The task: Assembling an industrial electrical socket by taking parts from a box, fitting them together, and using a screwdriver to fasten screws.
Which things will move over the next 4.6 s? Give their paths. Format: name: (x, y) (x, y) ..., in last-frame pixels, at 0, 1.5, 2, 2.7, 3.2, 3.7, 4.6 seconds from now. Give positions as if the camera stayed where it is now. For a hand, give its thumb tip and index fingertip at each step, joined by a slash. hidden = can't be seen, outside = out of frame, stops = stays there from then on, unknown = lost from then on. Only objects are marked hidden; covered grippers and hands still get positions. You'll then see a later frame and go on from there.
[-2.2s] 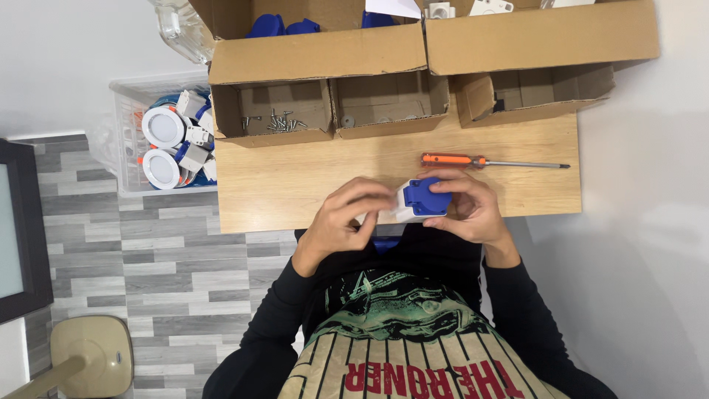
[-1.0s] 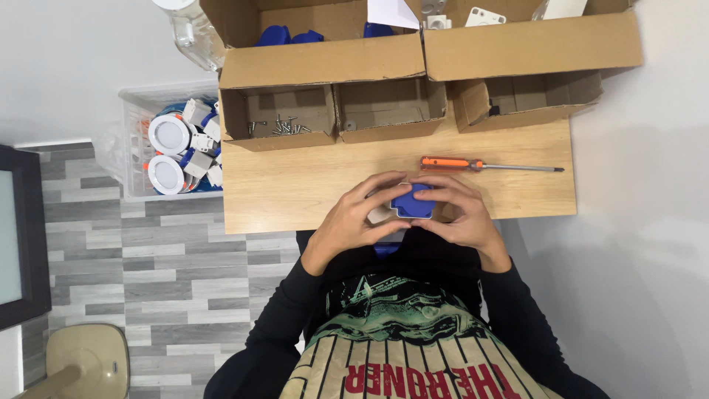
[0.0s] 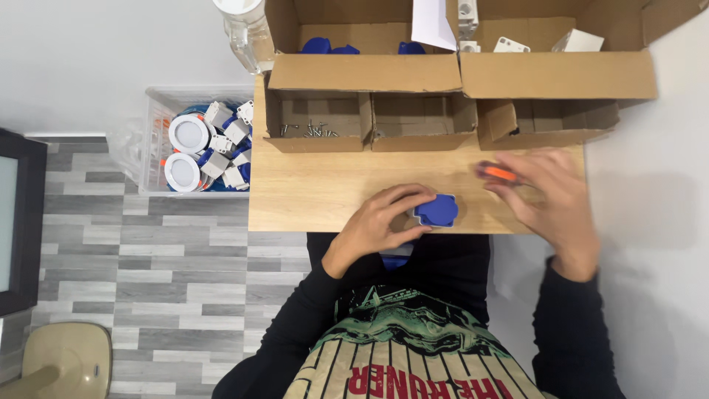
orange-handled screwdriver: (523, 181) (399, 109) (469, 139) (532, 212) (540, 228) (558, 220) (575, 192)
small silver screw: hidden (315, 105) (346, 129) (391, 197) (400, 219) (423, 229) (469, 207)
left hand: (429, 230)/(434, 196) (423, 222)/(427, 186) (363, 188)/(359, 165) (391, 198)/(394, 185) (397, 219)/(399, 207) (414, 228)/(418, 218) (428, 233)/(453, 203)
right hand: (489, 185)/(500, 157) (417, 121)/(435, 123) (519, 160)/(556, 141) (601, 236)/(639, 215) (614, 251)/(651, 222) (629, 232)/(662, 196) (618, 188)/(691, 139)

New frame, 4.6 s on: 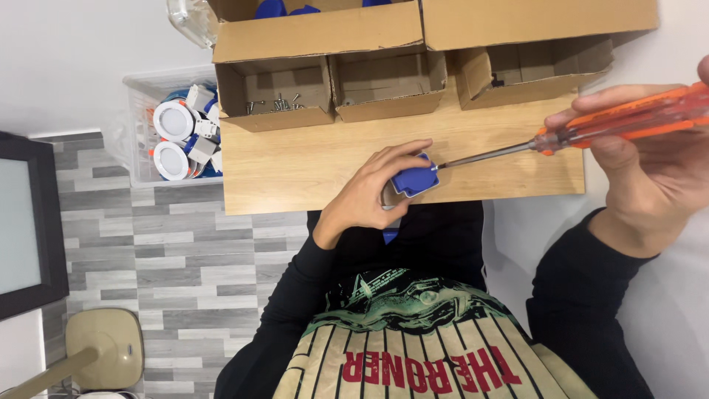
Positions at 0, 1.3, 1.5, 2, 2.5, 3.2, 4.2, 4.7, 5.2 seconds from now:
orange-handled screwdriver: (554, 140) (480, 142) (483, 147) (480, 148) (477, 152) (476, 158) (472, 156) (476, 158) (473, 170)
small silver screw: (435, 167) (421, 167) stops
left hand: (406, 200)/(429, 165) (421, 192)/(419, 151) stops
right hand: (603, 130)/(688, 56) (459, 150)/(509, 82) (449, 163)/(515, 107) (476, 173)/(500, 102) (512, 164)/(505, 123) (463, 186)/(498, 129) (486, 167)/(482, 136) (450, 167)/(493, 137) (504, 177)/(486, 159)

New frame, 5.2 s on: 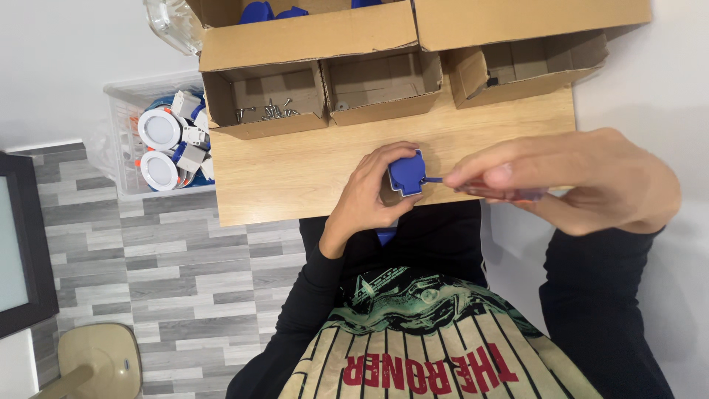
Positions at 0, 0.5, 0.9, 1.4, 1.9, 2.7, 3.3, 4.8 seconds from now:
orange-handled screwdriver: (474, 184) (468, 171) (465, 176) (469, 170) (465, 179) (461, 181) (457, 166) (327, 70)
right hand: (505, 188)/(490, 176) (431, 202)/(476, 142) (502, 176)/(475, 164) (434, 183)/(480, 150) (480, 196)/(474, 168) (470, 195)/(472, 169) (443, 189)/(476, 135) (367, 74)/(352, 71)

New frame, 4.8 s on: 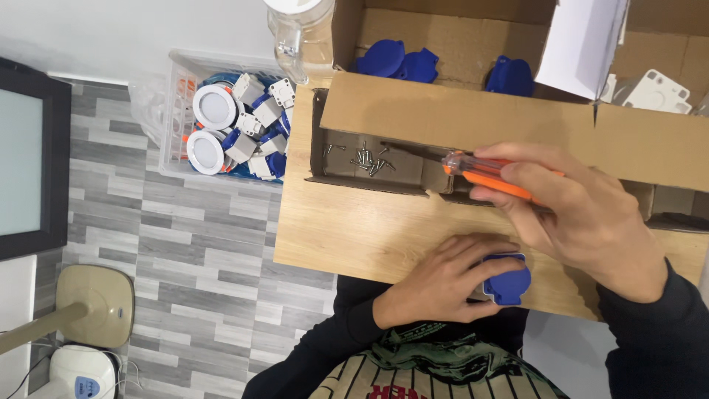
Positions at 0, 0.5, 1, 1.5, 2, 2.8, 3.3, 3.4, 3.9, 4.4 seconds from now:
blue and white industrial socket: (505, 278) (506, 290) (527, 342) (527, 342) (527, 342) (527, 342) (527, 342) (527, 342) (503, 288) (543, 269)
orange-handled screwdriver: (463, 165) (454, 178) outside outside outside outside outside outside outside outside
small silver screw: (383, 150) (385, 173) (442, 191) (550, 169) (535, 148) (552, 192) (562, 220) (564, 223) (570, 239) (685, 316)
left hand: (506, 301)/(520, 263) (512, 316)/(521, 271) (482, 280)/(449, 249) (702, 291)/outside outside outside outside outside (479, 282)/(528, 298) (557, 310)/(562, 240)
right hand: (512, 187)/(497, 181) (466, 201)/(468, 169) outside outside outside outside unknown

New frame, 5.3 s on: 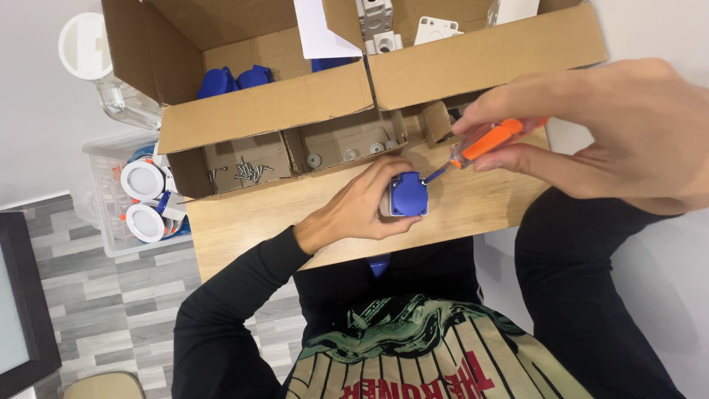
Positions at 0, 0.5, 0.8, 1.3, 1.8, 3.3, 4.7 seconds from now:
orange-handled screwdriver: (468, 154) (453, 144) (448, 149) (447, 152) (445, 165) (436, 163) (438, 171)
right hand: (487, 160)/(466, 120) (451, 157)/(452, 98) (426, 192)/(439, 127) (432, 171)/(425, 122) (479, 172)/(412, 141) (420, 196)/(405, 142) (453, 199)/(404, 167)

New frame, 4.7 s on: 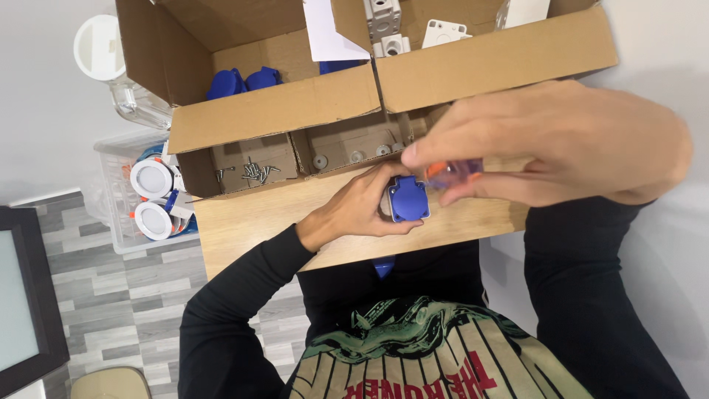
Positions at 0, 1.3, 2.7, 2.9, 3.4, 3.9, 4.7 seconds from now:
orange-handled screwdriver: (442, 174) (443, 168) (451, 180) (446, 176) (444, 176) (462, 167) (259, 163)
right hand: (457, 202)/(409, 170) (422, 210)/(426, 146) (502, 162)/(435, 180) (511, 153)/(432, 169) (455, 203)/(450, 159) (508, 173)/(479, 138) (286, 174)/(276, 166)

